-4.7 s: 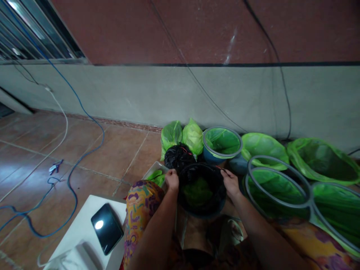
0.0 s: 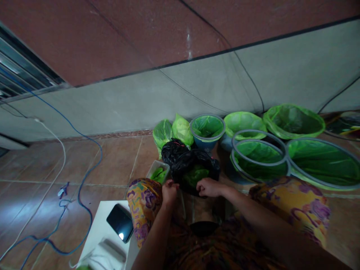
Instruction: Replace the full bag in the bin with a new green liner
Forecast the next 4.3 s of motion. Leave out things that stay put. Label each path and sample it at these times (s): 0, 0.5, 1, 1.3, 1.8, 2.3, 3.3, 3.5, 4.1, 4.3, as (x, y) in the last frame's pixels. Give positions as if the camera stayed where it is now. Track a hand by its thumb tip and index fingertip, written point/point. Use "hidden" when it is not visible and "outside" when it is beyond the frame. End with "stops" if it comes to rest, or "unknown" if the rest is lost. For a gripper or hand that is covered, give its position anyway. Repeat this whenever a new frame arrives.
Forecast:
left hand: (177, 184)/(175, 182) (178, 182)/(175, 179) (176, 180)/(174, 178) (172, 170)/(171, 166) (181, 160)/(182, 158) (190, 143)/(189, 135) (196, 165)/(197, 167) (196, 167)/(196, 164) (188, 155)/(192, 160) (197, 163)/(201, 165)
right hand: (201, 195)/(197, 194) (212, 161)/(211, 160) (213, 152)/(212, 153) (209, 144)/(209, 146) (197, 151)/(197, 152) (188, 153)/(190, 157) (192, 141)/(192, 147) (194, 142)/(193, 147) (197, 149)/(193, 148) (194, 154)/(189, 154)

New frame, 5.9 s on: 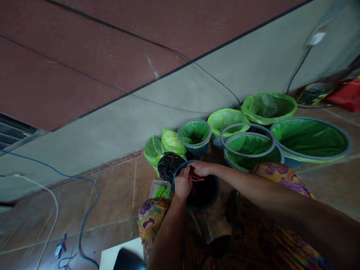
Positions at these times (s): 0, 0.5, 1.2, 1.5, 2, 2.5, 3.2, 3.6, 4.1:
left hand: (189, 175)/(191, 166) (187, 172)/(190, 171) (184, 177)/(186, 181) (188, 171)/(189, 173) (190, 171)/(193, 174) (187, 171)/(190, 169) (191, 175)/(192, 173) (190, 176)/(193, 174) (188, 172)/(189, 169)
right hand: (193, 174)/(190, 176) (192, 168)/(190, 171) (202, 166)/(202, 164) (193, 169)/(195, 171) (192, 153)/(188, 151) (193, 173)/(187, 174) (196, 174)/(196, 177) (194, 173)/(191, 175) (192, 172)/(190, 177)

